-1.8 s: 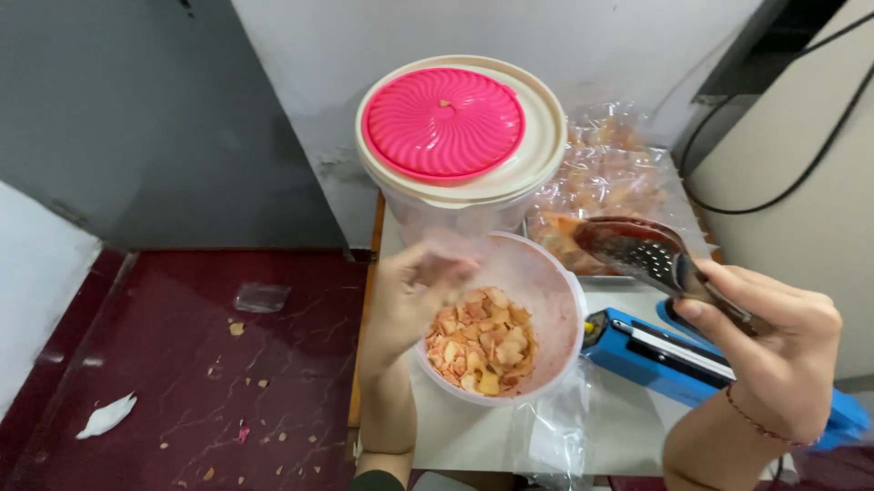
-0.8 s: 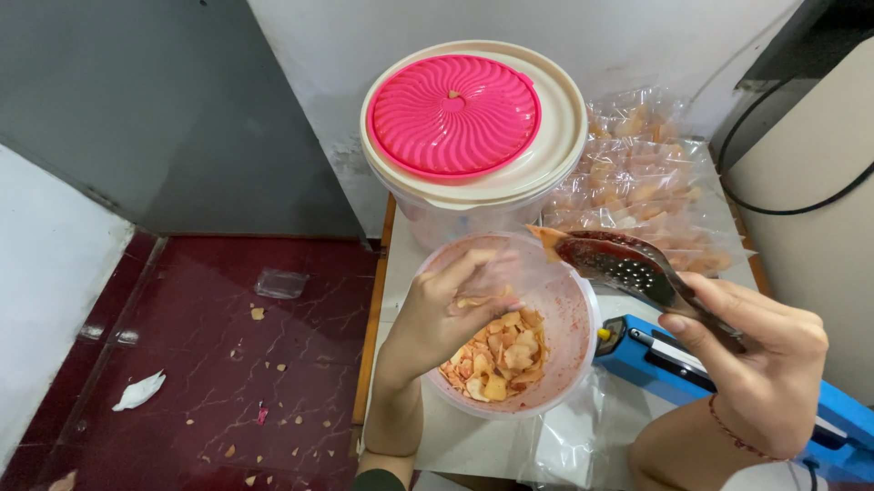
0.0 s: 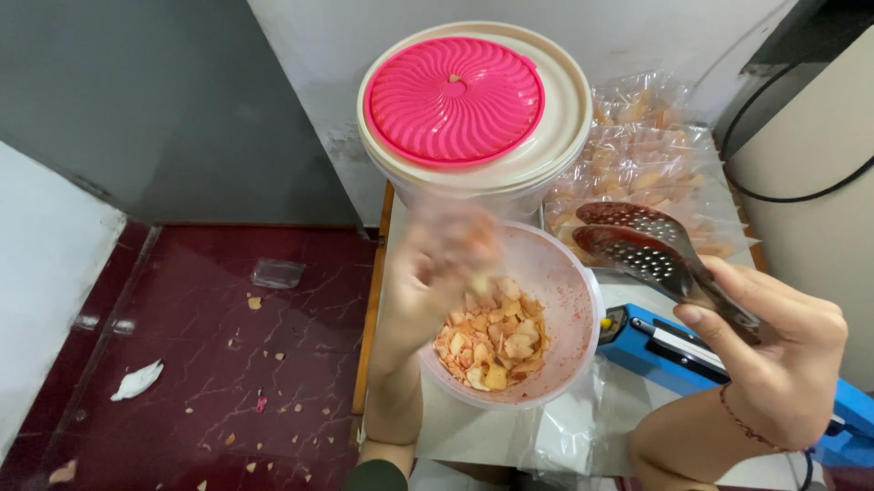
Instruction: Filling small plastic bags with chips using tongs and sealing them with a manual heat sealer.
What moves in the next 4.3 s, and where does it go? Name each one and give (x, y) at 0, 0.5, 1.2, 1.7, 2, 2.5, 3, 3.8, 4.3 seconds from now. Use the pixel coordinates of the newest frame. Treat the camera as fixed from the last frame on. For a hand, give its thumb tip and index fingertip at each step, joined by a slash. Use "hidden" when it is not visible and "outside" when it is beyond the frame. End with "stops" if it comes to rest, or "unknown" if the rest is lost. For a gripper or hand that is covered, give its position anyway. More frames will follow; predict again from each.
metal tongs: (680, 270) (552, 305) (514, 281) (616, 253) (681, 265) (682, 279) (680, 283) (676, 296) (623, 305)
small clear plastic bag of chips: (457, 243) (432, 234) (406, 231) (435, 227) (489, 250) (508, 258) (509, 261) (455, 240) (403, 228)
round yellow chip: hidden hidden hidden (524, 203) (588, 210) (581, 233) (576, 234) hidden hidden
left hand: (480, 258)/(480, 219) (454, 248)/(443, 215) (423, 248)/(417, 204) (466, 258)/(442, 201) (510, 286)/(505, 224) (512, 276)/(519, 221) (517, 284)/(526, 230) (490, 253)/(481, 210) (442, 246)/(426, 208)
right hand: (681, 303)/(693, 271) (566, 323)/(551, 280) (559, 280)/(532, 273) (634, 276)/(638, 253) (692, 290)/(697, 262) (702, 305)/(702, 278) (699, 309)/(701, 276) (697, 328)/(697, 269) (636, 343)/(635, 282)

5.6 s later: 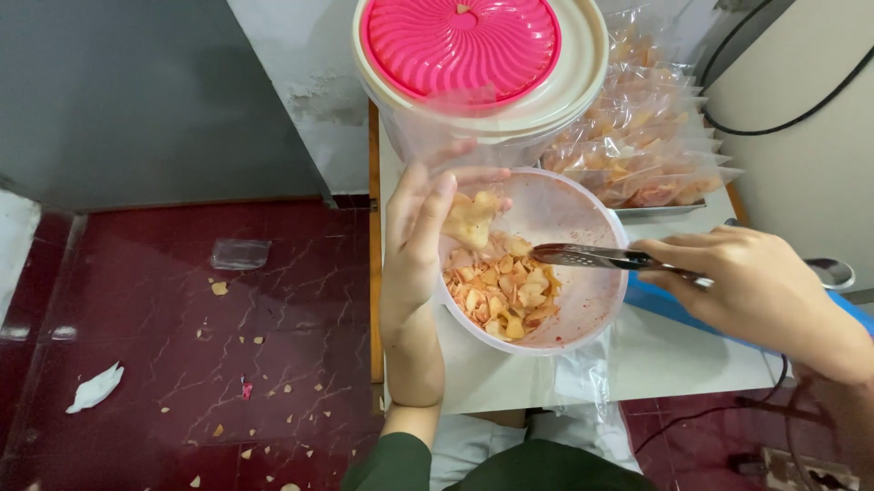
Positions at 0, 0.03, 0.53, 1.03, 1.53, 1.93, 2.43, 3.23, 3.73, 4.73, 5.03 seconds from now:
metal tongs: (617, 259) (622, 259) (752, 216) (754, 186) (744, 180) (546, 274) (524, 285) (538, 272) stops
small clear plastic bag of chips: (464, 184) (465, 184) (499, 197) (537, 220) (525, 203) (481, 184) (496, 215) (771, 350) (734, 369) (707, 364) (700, 357)
large yellow chip: hidden hidden (630, 182) (606, 163) (538, 201) hidden hidden hidden hidden hidden hidden
left hand: (450, 179)/(472, 146) (450, 180)/(474, 147) (531, 221)/(526, 168) (564, 255)/(569, 193) (558, 227)/(554, 203) (521, 189)/(513, 188) (534, 223)/(535, 221) (782, 402)/(808, 315) (756, 353)/(754, 322) (717, 309)/(718, 323) (723, 319)/(721, 300)
right hand: (652, 275)/(637, 248) (657, 280)/(644, 251) (797, 249)/(782, 207) (808, 217)/(792, 175) (784, 235)/(776, 187) (564, 294)/(565, 238) (569, 288)/(579, 241) (783, 369)/(790, 342) (787, 347)/(795, 331) (747, 348)/(743, 338) (734, 338)/(740, 329)

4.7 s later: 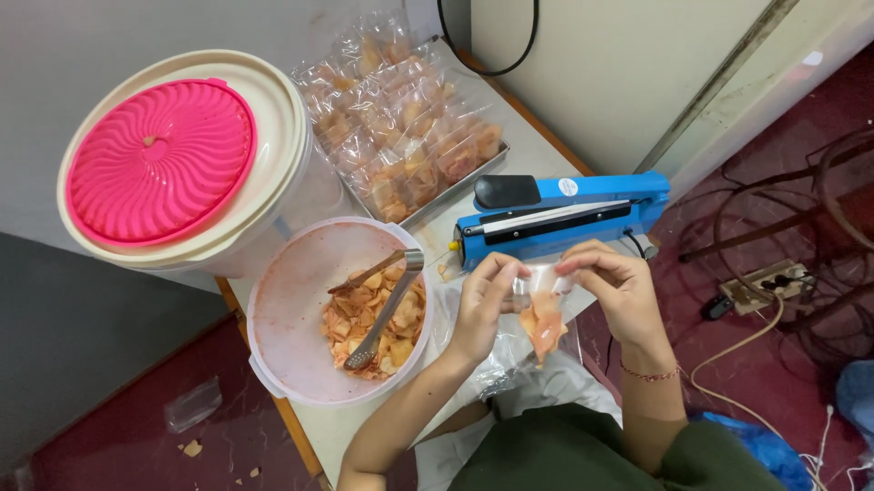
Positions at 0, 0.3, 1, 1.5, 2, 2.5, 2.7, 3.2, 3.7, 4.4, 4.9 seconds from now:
small clear plastic bag of chips: (541, 308) (536, 304) (536, 285) (546, 276) (544, 261) (549, 258) (553, 257) (555, 257) (558, 257) (547, 257) (547, 257)
blue heat sealer: (560, 218) (560, 218) (560, 218) (560, 218) (560, 218) (576, 215) (574, 215) (574, 216) (575, 215) (578, 215) (570, 214)
left hand: (513, 263)/(529, 270) (528, 266)/(525, 247) (538, 255)/(543, 259) (540, 248)/(549, 251) (534, 236)/(541, 248) (533, 230)/(538, 235) (536, 228)/(541, 233) (535, 229)/(540, 233) (552, 228)/(548, 233) (557, 197)/(537, 236) (520, 144)/(512, 164)
right hand: (569, 272)/(559, 267) (555, 270)/(556, 259) (559, 250)/(555, 226) (559, 238)/(556, 238) (569, 122)/(561, 127) (522, 164)/(521, 177) (517, 167)/(522, 184) (516, 170)/(520, 187) (520, 165)/(522, 179) (523, 161)/(532, 182) (519, 168)/(529, 185)

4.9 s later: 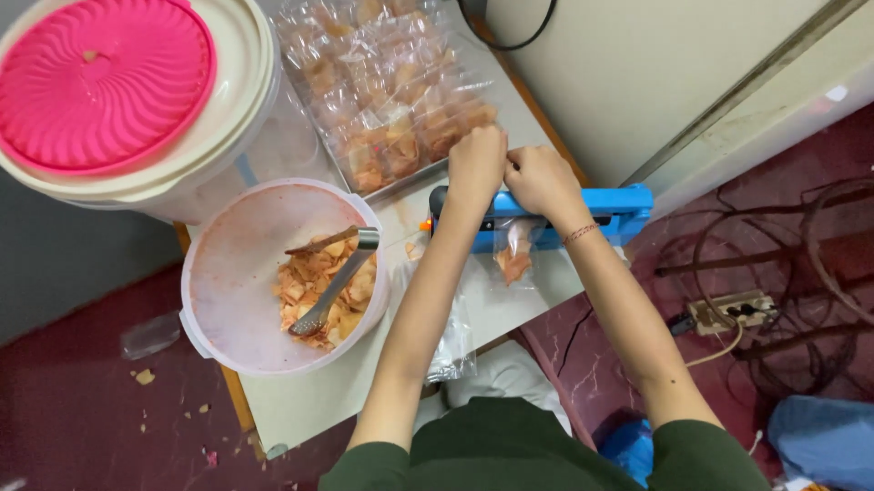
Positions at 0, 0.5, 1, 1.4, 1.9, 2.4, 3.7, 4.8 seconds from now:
blue heat sealer: (539, 218) (535, 211) (533, 209) (534, 209) (533, 207) (535, 204) stops

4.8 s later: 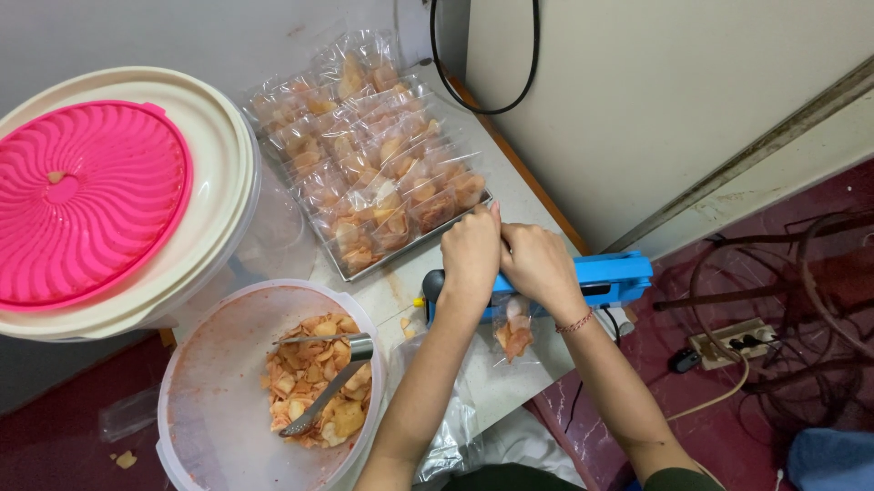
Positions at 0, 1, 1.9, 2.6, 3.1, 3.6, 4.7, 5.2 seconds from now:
small clear plastic bag of chips: (513, 331) (517, 378) (504, 437) outside outside (510, 482) (469, 364) (474, 350)
left hand: (497, 208)/(485, 228) (501, 462)/(513, 445) (493, 443)/(500, 425) outside/(501, 476) (484, 487)/(500, 461) (446, 439)/(493, 407) (473, 335)/(471, 335) (475, 315)/(436, 313)
right hand: (494, 233)/(505, 259) (575, 330)/(570, 339) (543, 446)/(538, 402) outside/(538, 464) (541, 458)/(531, 474) (530, 445)/(530, 442) (528, 285)/(524, 271) (445, 250)/(440, 244)

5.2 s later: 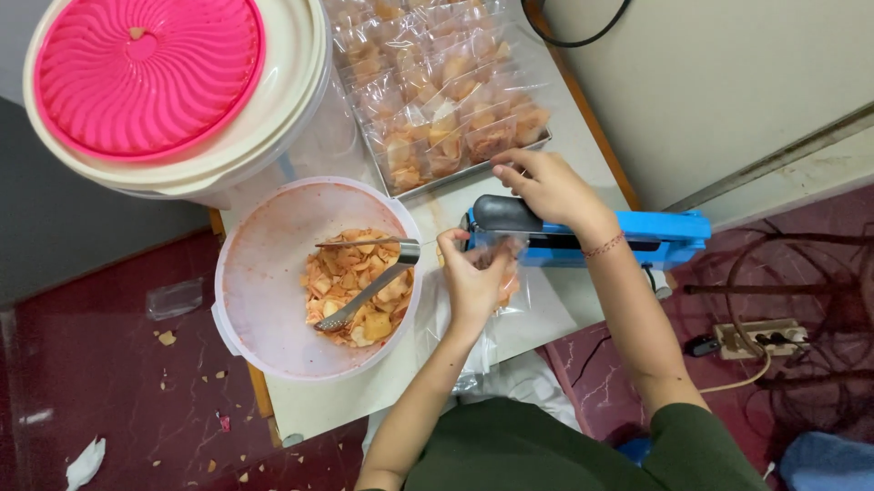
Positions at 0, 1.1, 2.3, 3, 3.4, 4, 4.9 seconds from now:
left hand: (514, 243)/(475, 235) (526, 258)/(480, 232) (533, 128)/(519, 130) (535, 129)/(519, 131) (537, 129)/(520, 132) (533, 129)/(521, 129) (502, 300)/(494, 281)
right hand: (498, 169)/(492, 164) (499, 168)/(497, 176) (508, 186)/(509, 183) (504, 175)/(505, 169) (504, 177)/(506, 171) (511, 179)/(519, 182) (507, 271)/(503, 280)

